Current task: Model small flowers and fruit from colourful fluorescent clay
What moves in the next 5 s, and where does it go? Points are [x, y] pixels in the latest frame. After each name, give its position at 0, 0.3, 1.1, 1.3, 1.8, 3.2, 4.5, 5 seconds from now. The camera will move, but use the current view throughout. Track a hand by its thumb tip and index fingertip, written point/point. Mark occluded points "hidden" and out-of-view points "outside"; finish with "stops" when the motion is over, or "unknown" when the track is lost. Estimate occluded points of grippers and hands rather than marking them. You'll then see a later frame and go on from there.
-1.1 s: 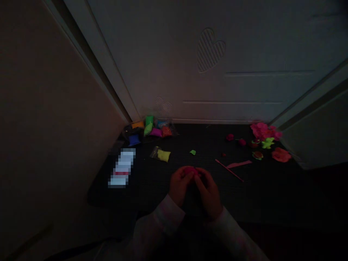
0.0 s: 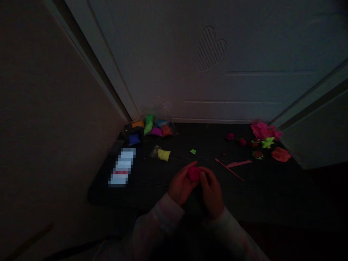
large magenta clay lump: [194, 173] [196, 174] [190, 172] [190, 172] [190, 172] [193, 170] [173, 164] [173, 164]
tiny red clay ball: [225, 154] [225, 154] [225, 154] [220, 154] [211, 152] [206, 149] [207, 148] [204, 150]
left hand: [188, 167]/[194, 163] [196, 173]/[197, 166] [191, 169]/[190, 167] [190, 170]/[191, 168] [190, 168]/[193, 168] [195, 163]/[197, 164] [175, 151]/[171, 163] [174, 151]/[171, 163]
right hand: [201, 173]/[198, 169] [203, 173]/[198, 170] [215, 164]/[213, 159] [224, 157]/[220, 154] [209, 152]/[210, 153] [207, 146]/[205, 145] [210, 146]/[206, 145] [203, 149]/[206, 150]

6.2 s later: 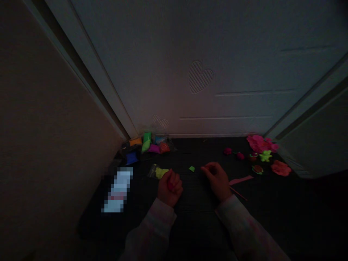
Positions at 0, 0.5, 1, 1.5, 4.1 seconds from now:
large magenta clay lump: [172, 186] [172, 185] [172, 185] [172, 185] [185, 208]
right hand: [202, 167]/[204, 167] [203, 166]/[201, 163] [203, 166]/[206, 165] [202, 167]/[204, 168] [194, 192]/[193, 171]

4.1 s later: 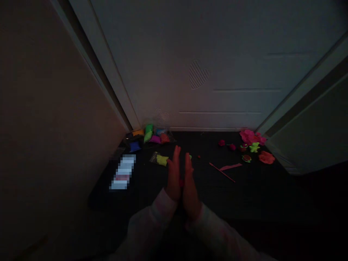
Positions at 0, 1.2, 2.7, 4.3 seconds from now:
flat pink plastic clay knife: [231, 167] [228, 166] [194, 181] [211, 181]
right hand: [189, 169]/[189, 155] [230, 168]/[227, 168] [199, 189]/[196, 189] [192, 182]/[191, 180]

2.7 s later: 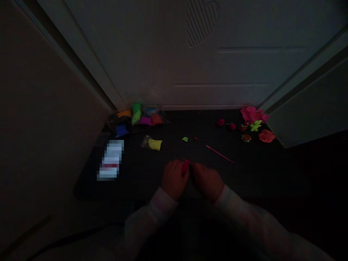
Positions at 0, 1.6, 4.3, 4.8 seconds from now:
large magenta clay lump: [185, 167] hidden [152, 166] [152, 166]
flat pink plastic clay knife: [191, 164] [209, 163] stops
left hand: [186, 168]/[186, 168] [168, 169]/[168, 161] unknown
right hand: [195, 171]/[193, 171] [188, 165]/[188, 163] unknown

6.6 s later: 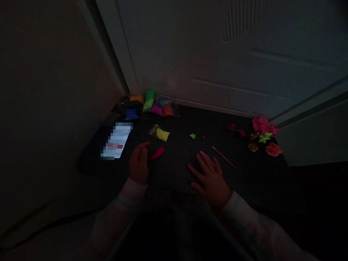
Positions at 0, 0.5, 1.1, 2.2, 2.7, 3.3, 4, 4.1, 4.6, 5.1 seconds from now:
right hand: [191, 181]/[188, 164] [191, 178]/[189, 160] [173, 155]/[171, 142] [214, 135]/[213, 121] unknown

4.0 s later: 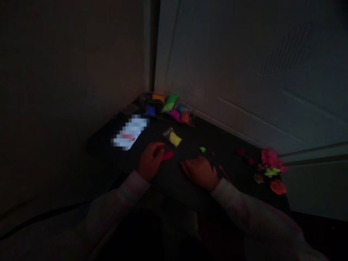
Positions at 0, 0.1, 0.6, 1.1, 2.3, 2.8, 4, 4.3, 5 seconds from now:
right hand: [182, 163]/[187, 166] [184, 159]/[188, 163] [181, 163]/[185, 168] [181, 160]/[185, 164] [177, 165]/[181, 169] [177, 166]/[181, 169] [175, 164]/[179, 168] [175, 165]/[180, 168] [177, 159]/[181, 163]

